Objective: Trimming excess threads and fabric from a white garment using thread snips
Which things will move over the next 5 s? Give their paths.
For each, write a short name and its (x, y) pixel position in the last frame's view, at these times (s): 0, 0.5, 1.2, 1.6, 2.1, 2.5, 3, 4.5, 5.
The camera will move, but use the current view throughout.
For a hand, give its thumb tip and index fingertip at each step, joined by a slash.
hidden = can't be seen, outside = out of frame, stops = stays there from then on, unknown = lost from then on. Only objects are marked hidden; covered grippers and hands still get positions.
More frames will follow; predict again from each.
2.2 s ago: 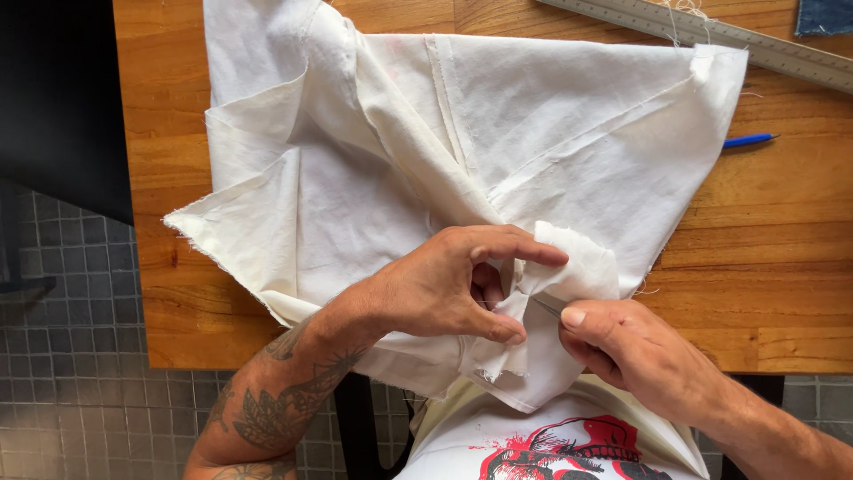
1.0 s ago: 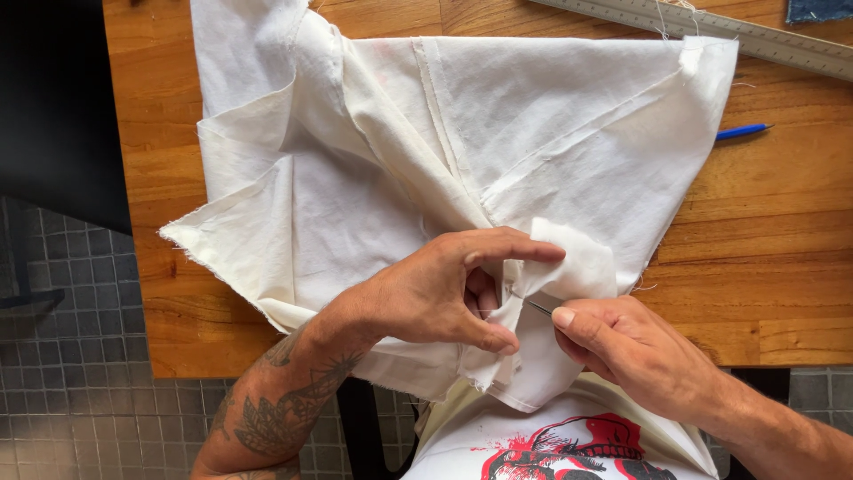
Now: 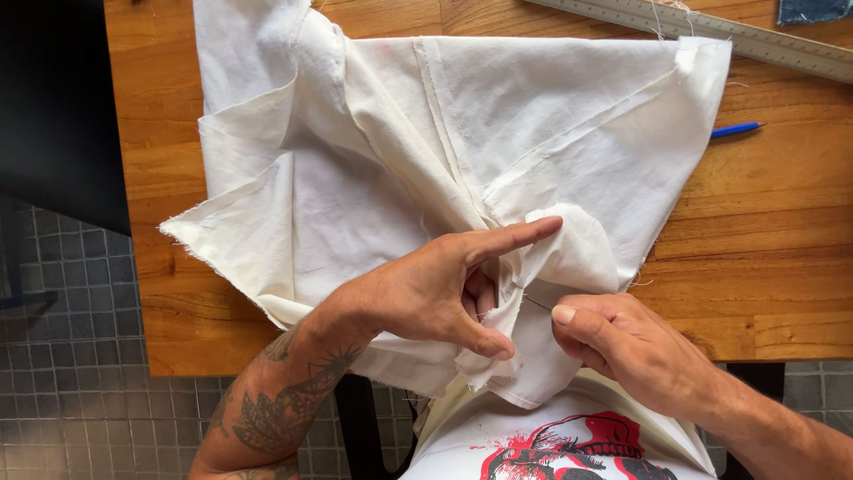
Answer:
blue-handled thread snips: (556, 312) (553, 307) (573, 301) (577, 318) (570, 319) (562, 306) (561, 287) (562, 294) (561, 295)
left hand: (509, 359)/(558, 221) (509, 360)/(555, 221) (535, 359)/(569, 213) (543, 320)/(573, 272) (551, 313)/(564, 273) (531, 300)/(551, 252) (527, 305)/(547, 254) (522, 323)/(559, 252) (516, 332)/(562, 242)
right hand: (557, 306)/(595, 354) (553, 303)/(594, 350) (529, 312)/(527, 311) (532, 320)/(536, 316) (530, 324)/(532, 323) (561, 307)/(580, 335) (558, 289)/(599, 334) stops

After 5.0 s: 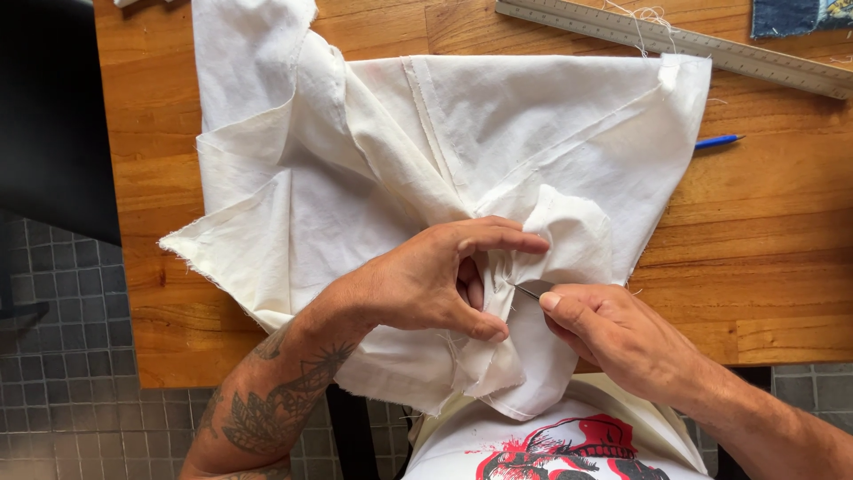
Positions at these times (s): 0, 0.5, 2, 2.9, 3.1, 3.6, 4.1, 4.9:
white garment: (432, 209) (433, 211) (443, 216) (451, 211) (452, 208) (449, 210) stops
blue-handled thread snips: (548, 301) (548, 301) (559, 319) (554, 333) (544, 333) (551, 301) (546, 297) (544, 298)
left hand: (502, 339)/(546, 250) (496, 340)/(547, 240) (515, 351)/(560, 205) (542, 293)/(564, 268) (530, 305)/(553, 267) (513, 315)/(541, 254) (503, 315)/(543, 252) (498, 326)/(550, 249)
right hand: (543, 294)/(588, 338) (547, 293)/(586, 338) (525, 321)/(517, 320) (515, 342)/(524, 345) (510, 342)/(523, 351) (549, 296)/(575, 342) (545, 294)/(575, 339) (542, 294)/(576, 337)

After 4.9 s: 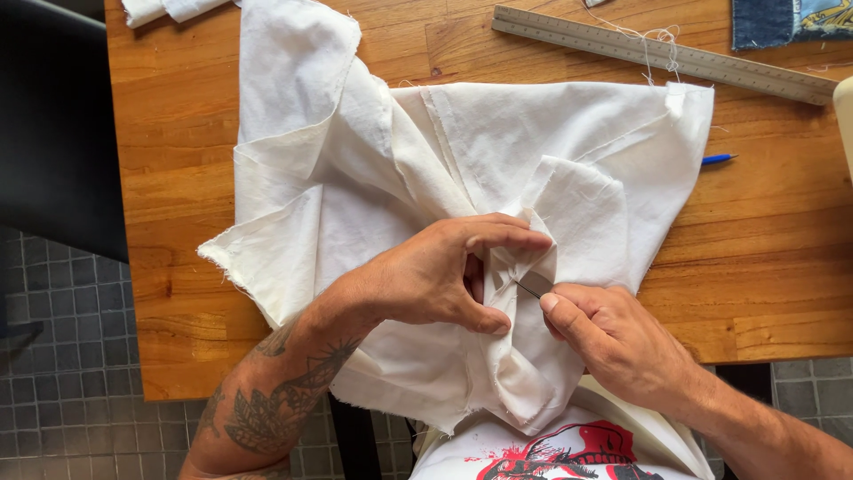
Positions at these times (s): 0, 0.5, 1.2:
left hand: (505, 328)/(553, 251) (503, 332)/(549, 244) (498, 333)/(549, 228)

